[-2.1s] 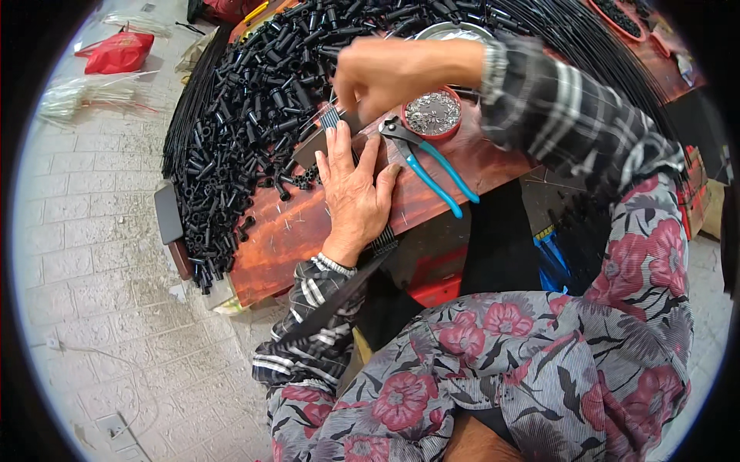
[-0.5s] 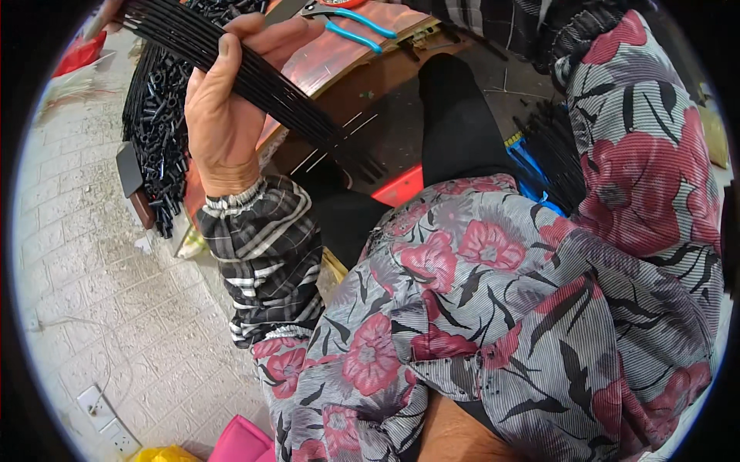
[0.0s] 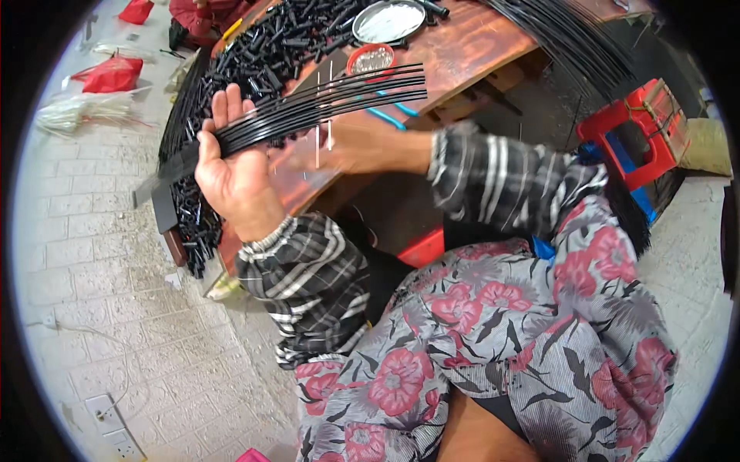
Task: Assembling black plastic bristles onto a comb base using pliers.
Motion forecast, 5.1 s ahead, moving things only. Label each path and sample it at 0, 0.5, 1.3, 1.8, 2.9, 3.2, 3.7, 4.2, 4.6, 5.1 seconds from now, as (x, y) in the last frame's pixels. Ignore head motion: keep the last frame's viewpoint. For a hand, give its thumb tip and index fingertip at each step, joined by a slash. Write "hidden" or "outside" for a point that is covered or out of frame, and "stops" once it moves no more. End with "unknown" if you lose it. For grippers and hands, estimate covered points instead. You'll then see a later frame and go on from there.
bundle of thin black ribs: (266, 124) (297, 100) (329, 186) (345, 219) (377, 256) (373, 251) (374, 249) (371, 246) (381, 246) (385, 239)
left hand: (196, 160)/(205, 148) (285, 159)/(313, 129) (407, 231)/(407, 224) (215, 174)/(235, 146) (296, 224)/(304, 214) (315, 215)/(321, 208) (317, 213)/(320, 207) (326, 214)/(329, 210) (233, 213)/(229, 206) (236, 182)/(238, 170)
right hand: (298, 181)/(301, 155) (297, 67)/(293, 79) (333, 218)/(352, 201) (340, 241)/(348, 228) (342, 245)/(350, 249) (336, 240)/(345, 247) (334, 232)/(348, 243) (346, 228)/(351, 240) (358, 228)/(365, 240) (363, 219)/(369, 232)

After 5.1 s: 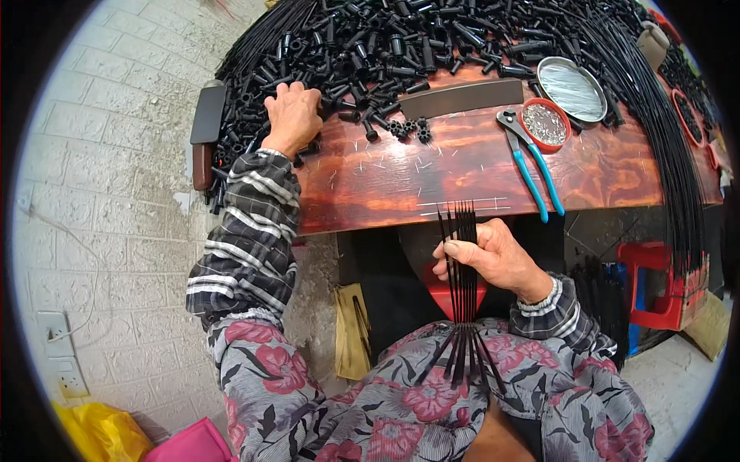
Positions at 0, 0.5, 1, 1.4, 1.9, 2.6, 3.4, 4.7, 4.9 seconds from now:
short black plastic notched cap: hidden hidden hidden (352, 146) (399, 154) (396, 171) (407, 179) stops
long black plastic runner sleeve: hidden (259, 119) (292, 136) (313, 144) (360, 151) (371, 191) (383, 198) stops
left hand: (317, 121)/(325, 110) (254, 113)/(259, 107) (321, 147)/(304, 150) (332, 151)/(323, 152) (391, 159)/(391, 148) (399, 182)/(400, 157) (405, 188)/(411, 163) stops
right hand: (456, 258)/(448, 269) (458, 258)/(450, 269) (444, 251)/(439, 262) (440, 251)/(436, 263) (447, 247)/(440, 262) (445, 245)/(436, 256) unknown

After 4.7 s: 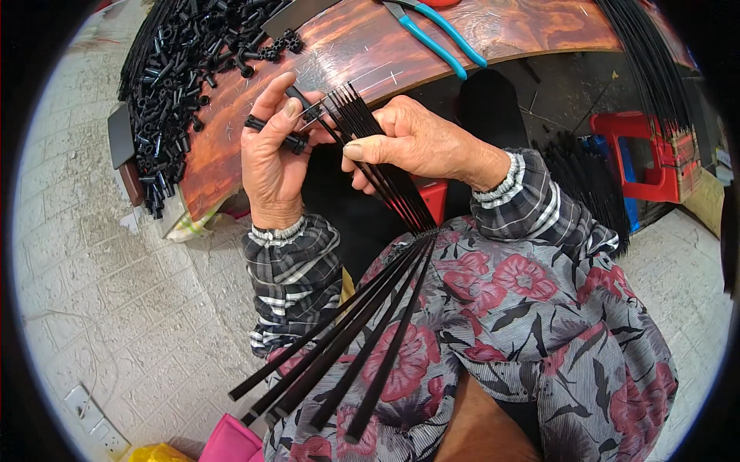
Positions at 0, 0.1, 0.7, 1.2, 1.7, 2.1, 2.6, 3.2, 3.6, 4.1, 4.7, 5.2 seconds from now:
long black plastic runner sleeve: (276, 134) (277, 133) (277, 141) (284, 133) (281, 145) (286, 140) (281, 145) (298, 140) (292, 144) (300, 143) (297, 147) (290, 156)
left hand: (295, 118)/(297, 86) (298, 115)/(296, 85) (298, 126)/(297, 91) (308, 120)/(303, 85) (303, 133)/(294, 96) (304, 108)/(309, 97) (299, 112)/(300, 101) (307, 106)/(304, 90) (305, 113)/(288, 93) (313, 108)/(302, 87) (296, 116)/(308, 104) (289, 120)/(299, 108)

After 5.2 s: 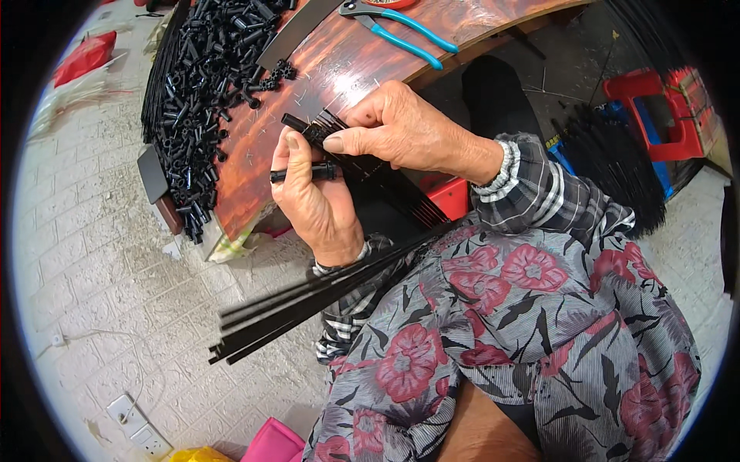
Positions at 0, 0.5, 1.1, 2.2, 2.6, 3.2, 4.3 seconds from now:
short black plastic notched cap: (302, 128) (307, 127) (302, 135) (302, 130) (304, 136) (316, 123) (318, 123)
long black plastic runner sleeve: (303, 174) (310, 173) (301, 183) (305, 173) (307, 175) (311, 168) (265, 102)
left hand: (295, 143)/(304, 131) (303, 148)/(301, 125) (297, 155)/(287, 133) (298, 153)/(287, 123) (297, 160)/(282, 124) (310, 147)/(295, 117) (257, 105)/(269, 82)
right hand: (343, 150)/(385, 159) (345, 152)/(372, 160) (338, 159)/(364, 170) (349, 150)/(364, 161) (347, 156)/(364, 162) (348, 155)/(327, 127) (352, 145)/(345, 149)

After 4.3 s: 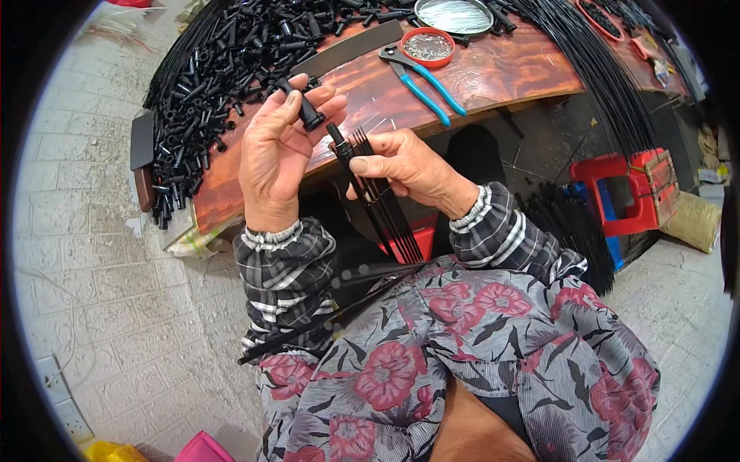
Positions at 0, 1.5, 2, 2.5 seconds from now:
short black plastic notched cap: (339, 141) (348, 142) (355, 146) (353, 147)
long black plastic runner sleeve: (301, 104) (330, 110) stops
left hand: (296, 103)/(310, 88) (336, 126)/(338, 80) (354, 157)/(355, 108) (353, 157)/(354, 112)

